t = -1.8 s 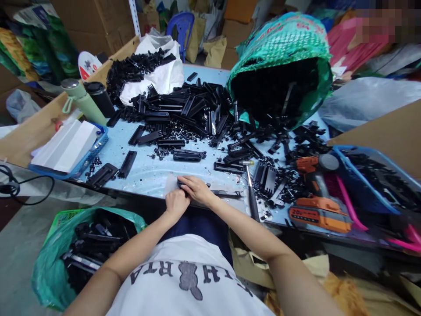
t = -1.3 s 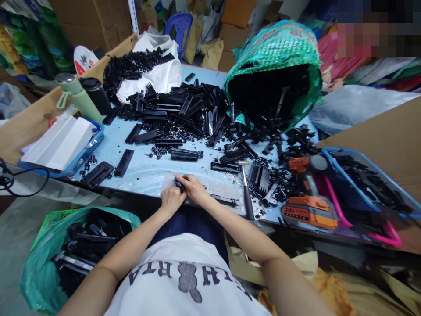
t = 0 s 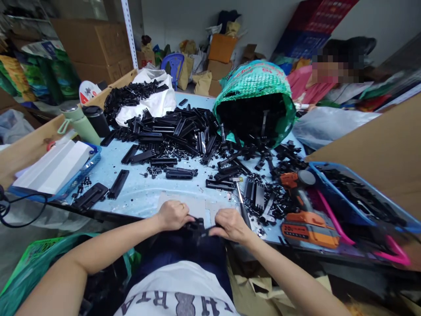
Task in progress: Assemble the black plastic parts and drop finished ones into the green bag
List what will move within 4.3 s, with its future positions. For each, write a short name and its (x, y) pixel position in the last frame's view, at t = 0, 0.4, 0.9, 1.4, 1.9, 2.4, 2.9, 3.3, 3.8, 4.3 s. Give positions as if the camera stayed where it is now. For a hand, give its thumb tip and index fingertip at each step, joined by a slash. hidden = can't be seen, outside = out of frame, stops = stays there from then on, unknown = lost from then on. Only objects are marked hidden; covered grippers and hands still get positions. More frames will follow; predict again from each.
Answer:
black plastic folding assembly: (199, 228) (209, 255) hidden hidden hidden hidden hidden hidden hidden hidden
black plastic slotted housing: (220, 185) (220, 185) (217, 184) (210, 175) (199, 204) (200, 206) (200, 208) (201, 209) (198, 202) (200, 203)
small black plastic clip: hidden hidden hidden hidden hidden hidden hidden hidden (170, 202) (188, 194)
left hand: (194, 221)/(186, 218) (188, 252)/(205, 231) (169, 176)/(166, 167) (138, 169)/(136, 165) (124, 140)/(117, 136) (131, 131)/(127, 128) (119, 155)/(118, 150) (134, 163)/(135, 162) (171, 204)/(168, 200) (187, 197)/(190, 190)
right hand: (207, 229)/(215, 226) (187, 213)/(185, 202) (219, 185)/(216, 179) (210, 177)/(211, 173) (200, 208)/(199, 196) unknown

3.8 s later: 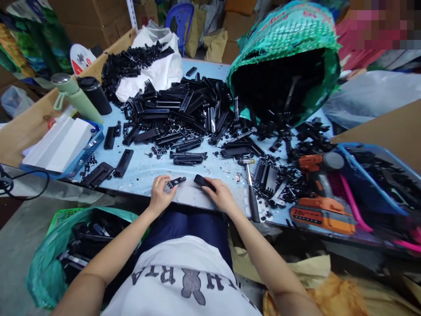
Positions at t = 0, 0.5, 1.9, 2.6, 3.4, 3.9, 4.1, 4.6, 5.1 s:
black plastic slotted housing: (205, 183) (206, 185) (215, 175) (216, 177) (214, 167) (211, 170) (209, 165) (206, 163) (203, 166)
small black plastic clip: (175, 183) (194, 175) (202, 175) (205, 175) (202, 165) (201, 167) (202, 159) (204, 158) (212, 157)
left hand: (176, 185)/(173, 180) (193, 178)/(196, 172) (200, 180)/(205, 168) (200, 180)/(204, 170) (200, 174)/(203, 159) (202, 174)/(204, 160) (200, 168)/(201, 154) (196, 167)/(200, 158) (198, 170)/(205, 177)
right hand: (204, 187)/(203, 179) (205, 178)/(201, 169) (212, 181)/(206, 165) (213, 185)/(207, 167) (207, 174)/(203, 159) (208, 178)/(202, 161) (206, 170)/(203, 153) (206, 172)/(208, 152) (216, 170)/(212, 151)

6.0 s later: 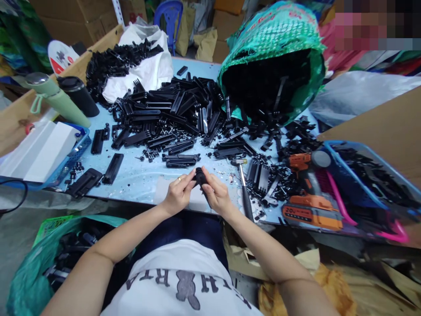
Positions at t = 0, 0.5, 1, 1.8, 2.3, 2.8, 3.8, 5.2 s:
black plastic slotted housing: (203, 182) (194, 200) (207, 196) (205, 190) (203, 188) (204, 181) (193, 182) (178, 190)
small black plastic clip: (198, 175) (186, 198) (154, 170) hidden hidden hidden hidden hidden
small black plastic clip: hidden hidden hidden hidden (185, 169) (197, 178) (189, 172) (194, 191)
left hand: (192, 182)/(197, 168) (185, 201)/(186, 192) (153, 175)/(151, 169) (144, 155)/(142, 150) (184, 174)/(188, 166) (194, 185)/(198, 175) (186, 177)/(187, 168) (200, 210)/(197, 189)
right hand: (201, 186)/(200, 166) (197, 207)/(188, 192) (211, 203)/(206, 190) (204, 195)/(201, 183) (206, 175)/(197, 179) (205, 187)/(198, 172) (194, 182)/(192, 168) (205, 205)/(209, 202)

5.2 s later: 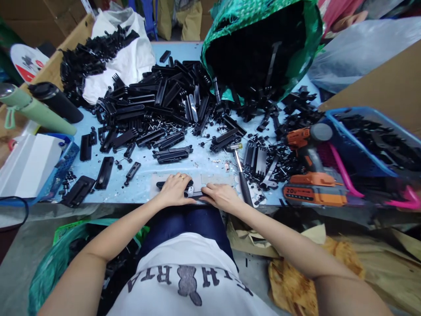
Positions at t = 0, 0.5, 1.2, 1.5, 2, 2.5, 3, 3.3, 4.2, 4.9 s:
black plastic slotted housing: (172, 185) (171, 187) (185, 182) (185, 182) (185, 182) (182, 182) (184, 182) (186, 183) (203, 282) (178, 220)
long black plastic arm: (203, 193) (201, 190) (213, 187) (213, 187) (213, 187) (205, 188) (204, 188) (207, 188) hidden hidden
small metal pin: hidden hidden hidden (203, 131) (201, 177) hidden hidden hidden hidden hidden
left hand: (197, 203)/(192, 182) (193, 195)/(189, 182) (204, 141)/(207, 142) (178, 155)/(183, 154) (174, 171)/(176, 170) (166, 170)/(166, 169) (171, 179)/(169, 180) (179, 188)/(178, 178) (170, 260)/(188, 255) (161, 163)/(155, 153)
right hand: (201, 197)/(206, 193) (200, 191)/(203, 188) (211, 150)/(212, 149) (207, 134)/(204, 134) (205, 176)/(201, 175) (199, 183)/(197, 183) (199, 183)/(195, 182) (201, 192)/(196, 181) (215, 248)/(202, 252) (220, 166)/(219, 158)

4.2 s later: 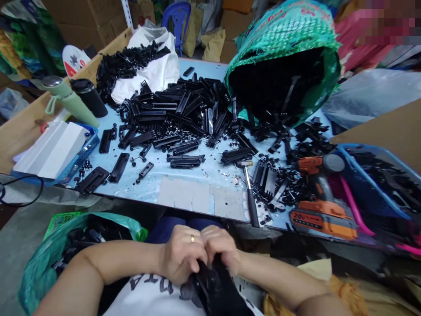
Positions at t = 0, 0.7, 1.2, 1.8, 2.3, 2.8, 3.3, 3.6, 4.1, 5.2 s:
black plastic slotted housing: (216, 285) (191, 223) (182, 201) (214, 209) outside hidden hidden hidden hidden hidden
black plastic slotted housing: hidden hidden hidden hidden hidden (227, 158) (180, 195) (202, 193) (206, 184) (195, 190)
left hand: (191, 255)/(202, 257) (176, 166)/(171, 156) (178, 210)/(178, 208) (197, 216)/(203, 199) (160, 176)/(158, 166) (148, 146)/(149, 144) (165, 180)/(167, 171) (146, 152)/(143, 149) (188, 183)/(194, 174) (183, 183)/(183, 170)
right hand: (232, 254)/(215, 258) (234, 179)/(234, 171) (181, 207)/(182, 201) (277, 202)/(272, 198) (399, 158)/(403, 174) (216, 167)/(215, 162) (188, 206)/(182, 198) (215, 193)/(209, 182) (202, 176)/(202, 166) (198, 167)/(195, 157)

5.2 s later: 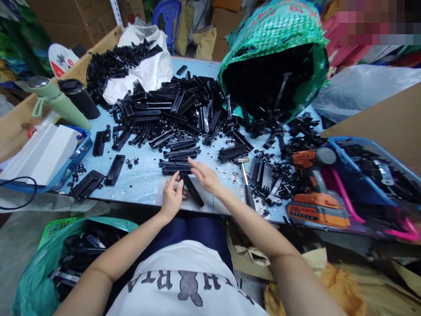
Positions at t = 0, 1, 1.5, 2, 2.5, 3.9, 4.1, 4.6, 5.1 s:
black plastic slotted housing: (192, 190) (175, 189) (175, 190) (175, 191) (174, 190) (185, 188) stops
small black plastic clip: (180, 176) (198, 186) (191, 191) (191, 192) (190, 188) hidden hidden hidden hidden
left hand: (181, 183)/(179, 170) (198, 183)/(198, 179) (199, 208)/(194, 187) (198, 209)/(193, 188) (195, 202)/(192, 181) (172, 177)/(170, 165) (138, 162)/(136, 159) (159, 174)/(159, 174) (168, 178)/(169, 181)
right hand: (195, 166)/(191, 156) (210, 203)/(211, 197) (205, 203)/(208, 200) (205, 204)/(209, 201) (204, 199)/(208, 196) (210, 195)/(212, 189) (210, 187)/(211, 179) (214, 138)/(215, 135) (213, 144)/(211, 138)

